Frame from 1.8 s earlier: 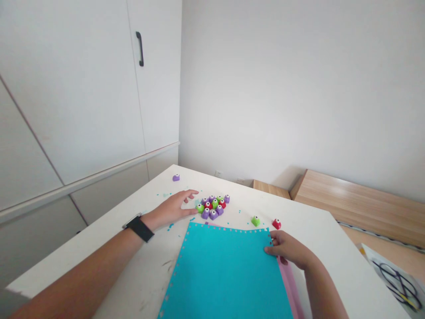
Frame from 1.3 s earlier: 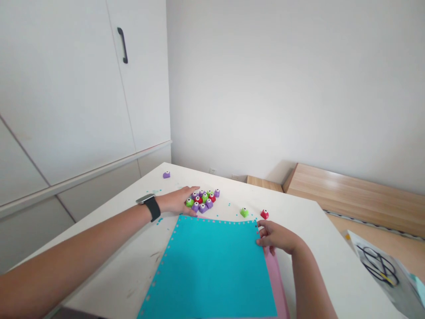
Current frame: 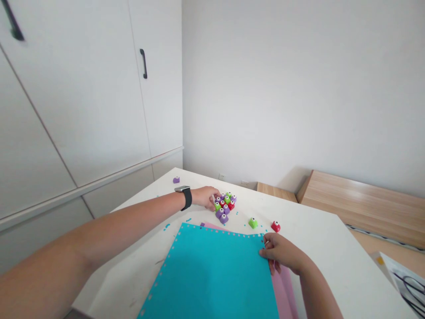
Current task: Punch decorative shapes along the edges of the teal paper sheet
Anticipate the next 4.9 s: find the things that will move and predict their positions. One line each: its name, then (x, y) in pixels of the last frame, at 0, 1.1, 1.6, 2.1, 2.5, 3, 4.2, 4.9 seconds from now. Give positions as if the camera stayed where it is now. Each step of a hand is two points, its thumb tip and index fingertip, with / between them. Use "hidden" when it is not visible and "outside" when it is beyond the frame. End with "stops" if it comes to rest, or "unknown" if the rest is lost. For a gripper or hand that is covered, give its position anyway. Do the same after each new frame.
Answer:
green craft punch: (253, 222) (253, 222) (259, 221) (280, 219) (283, 219) (278, 211) (269, 213) (298, 224)
red craft punch: (276, 227) hidden hidden hidden hidden hidden hidden (306, 224)
bunch of colorful craft punches: (222, 209) (225, 211) (233, 212) (233, 213) (227, 210) (224, 210) (238, 197) (286, 212)
left hand: (215, 213)/(221, 200) (221, 228)/(235, 198) (240, 221)/(238, 213) (239, 219)/(238, 213) (232, 213)/(233, 207) (229, 213)/(227, 210) (247, 201)/(242, 198) (294, 217)/(288, 212)
right hand: (258, 254)/(264, 248) (257, 222)/(261, 212) (256, 222)/(257, 219) (276, 217)/(278, 215) (279, 219)/(283, 216) (275, 213)/(275, 209) (279, 215)/(282, 205) (298, 227)/(297, 224)

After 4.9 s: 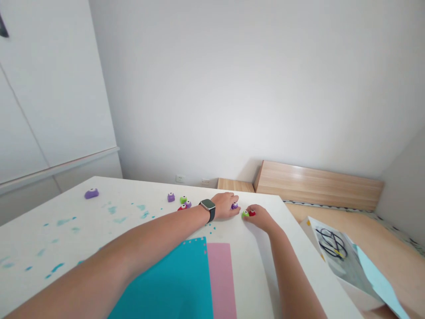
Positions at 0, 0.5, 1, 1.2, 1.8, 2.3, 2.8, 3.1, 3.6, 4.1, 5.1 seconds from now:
green craft punch: (245, 214) (247, 216) (223, 217) stops
bunch of colorful craft punches: (234, 206) (238, 216) (232, 213) (232, 213) (231, 212) (231, 213) (233, 214) (233, 214) (233, 214) (233, 214) (229, 212)
red and purple craft punch pair: (185, 206) (185, 206) (185, 206) (185, 206) (185, 206) (185, 206) (185, 206) (186, 206) (188, 205) (210, 204) (212, 208)
left hand: (240, 209)/(236, 205) (245, 224)/(243, 213) (211, 191)/(212, 185) (192, 197)/(197, 193) (216, 210)/(218, 213) (211, 210)/(216, 201) (175, 216)/(184, 202) (188, 214)/(188, 203) (190, 208)/(188, 203) (212, 208)/(212, 201) (180, 208)/(184, 195)
right hand: (246, 218)/(246, 214) (247, 227)/(245, 214) (238, 207)/(238, 205) (236, 206)/(234, 203) (230, 207)/(231, 205) (231, 206)/(233, 203) unknown

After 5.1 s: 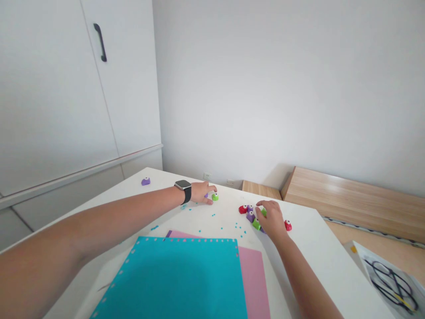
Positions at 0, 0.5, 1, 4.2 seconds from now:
purple craft punch: (207, 194) (218, 200) hidden (234, 212)
green craft punch: (215, 197) (224, 194) (227, 200) (240, 210)
bunch of colorful craft punches: (262, 217) (276, 224) stops
left hand: (213, 204)/(216, 192) (226, 201)/(226, 195) (228, 207)/(230, 201) unknown
right hand: (259, 208)/(257, 207) (250, 214)/(245, 206) (252, 214)/(247, 207) (189, 214)/(209, 210)

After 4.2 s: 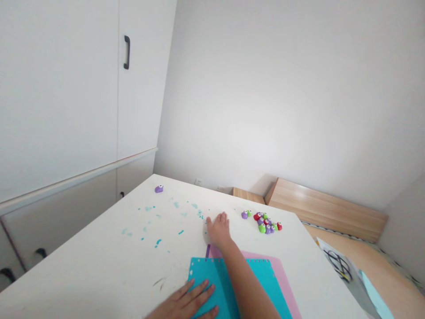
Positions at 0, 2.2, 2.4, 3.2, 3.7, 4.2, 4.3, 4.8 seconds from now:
teal paper scraps: (163, 222) (145, 234) (136, 234) (149, 242) (134, 242) (141, 244) (141, 244) (131, 248)
right hand: (208, 219)/(220, 215) (147, 216)/(147, 208) (141, 229)/(137, 222) (179, 220)/(177, 214) (138, 242)/(148, 226) (196, 229)/(199, 220) (180, 234)/(187, 224) (102, 255)/(119, 232)

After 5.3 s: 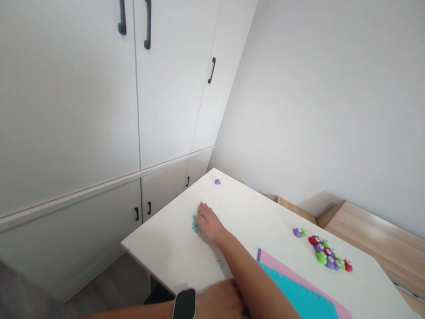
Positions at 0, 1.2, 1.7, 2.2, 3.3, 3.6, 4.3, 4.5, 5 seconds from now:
teal paper sheet: (297, 301) (297, 301) (297, 301) (297, 301) (296, 286) (293, 281) (288, 289) (288, 296) (286, 294)
purple craft punch: (297, 232) (297, 232) (297, 232) (297, 232) (297, 232) (298, 227) (334, 293) (329, 291) (324, 285)
left hand: outside/(255, 316) outside outside outside/(261, 287) (263, 250)/(268, 243) (262, 246)/(268, 245) (266, 242)/(265, 243) stops
right hand: (197, 217)/(198, 207) (222, 235)/(226, 223) (205, 205)/(209, 199) (342, 280)/(343, 274) (315, 237)/(309, 232) (296, 226)/(298, 225) (335, 297)/(329, 290) (329, 296)/(322, 285) (324, 290)/(316, 276)

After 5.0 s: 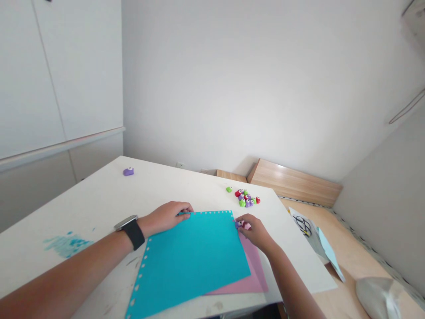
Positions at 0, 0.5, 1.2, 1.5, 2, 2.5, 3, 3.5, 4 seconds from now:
teal paper sheet: (193, 257) (194, 255) (193, 249) (191, 248) (194, 241) (195, 239) (196, 240) (191, 251) (189, 249)
left hand: (192, 215)/(193, 215) (192, 214)/(194, 213) (193, 213)/(195, 212) (193, 211)/(195, 211) (193, 206)/(196, 207) (194, 206)/(196, 207) (194, 207)/(196, 206) (196, 214)/(196, 214) (197, 212)/(196, 213)
right hand: (240, 228)/(235, 221) (237, 225)/(234, 220) (237, 218)/(237, 224) (234, 221)/(237, 225) (238, 221)/(237, 217) (239, 223)/(238, 219) (239, 225)/(238, 218) (236, 228)/(234, 221) (236, 227)/(234, 221)

